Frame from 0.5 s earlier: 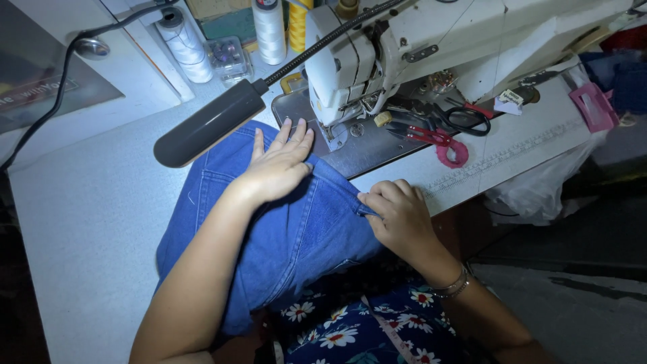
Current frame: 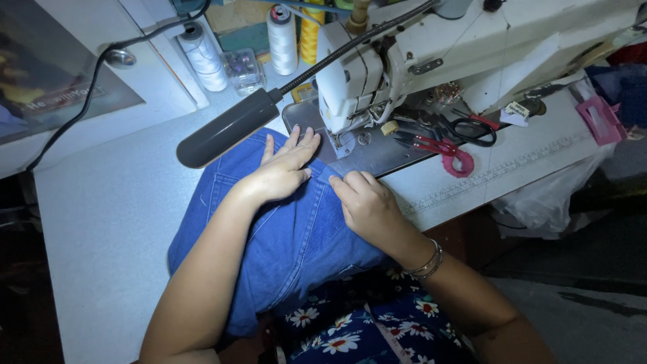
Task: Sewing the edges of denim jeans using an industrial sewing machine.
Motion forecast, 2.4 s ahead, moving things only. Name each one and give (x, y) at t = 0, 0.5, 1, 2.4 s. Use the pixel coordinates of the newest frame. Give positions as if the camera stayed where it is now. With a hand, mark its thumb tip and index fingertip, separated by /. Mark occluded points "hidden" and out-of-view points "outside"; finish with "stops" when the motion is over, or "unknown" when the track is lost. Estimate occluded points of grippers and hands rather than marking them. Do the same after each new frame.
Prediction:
left hand: (310, 174)/(318, 139) (306, 171)/(317, 138) (309, 181)/(316, 140) (216, 215)/(190, 196)
right hand: (345, 191)/(329, 179) (345, 197)/(326, 186) (346, 194)/(322, 181) (354, 203)/(328, 187)

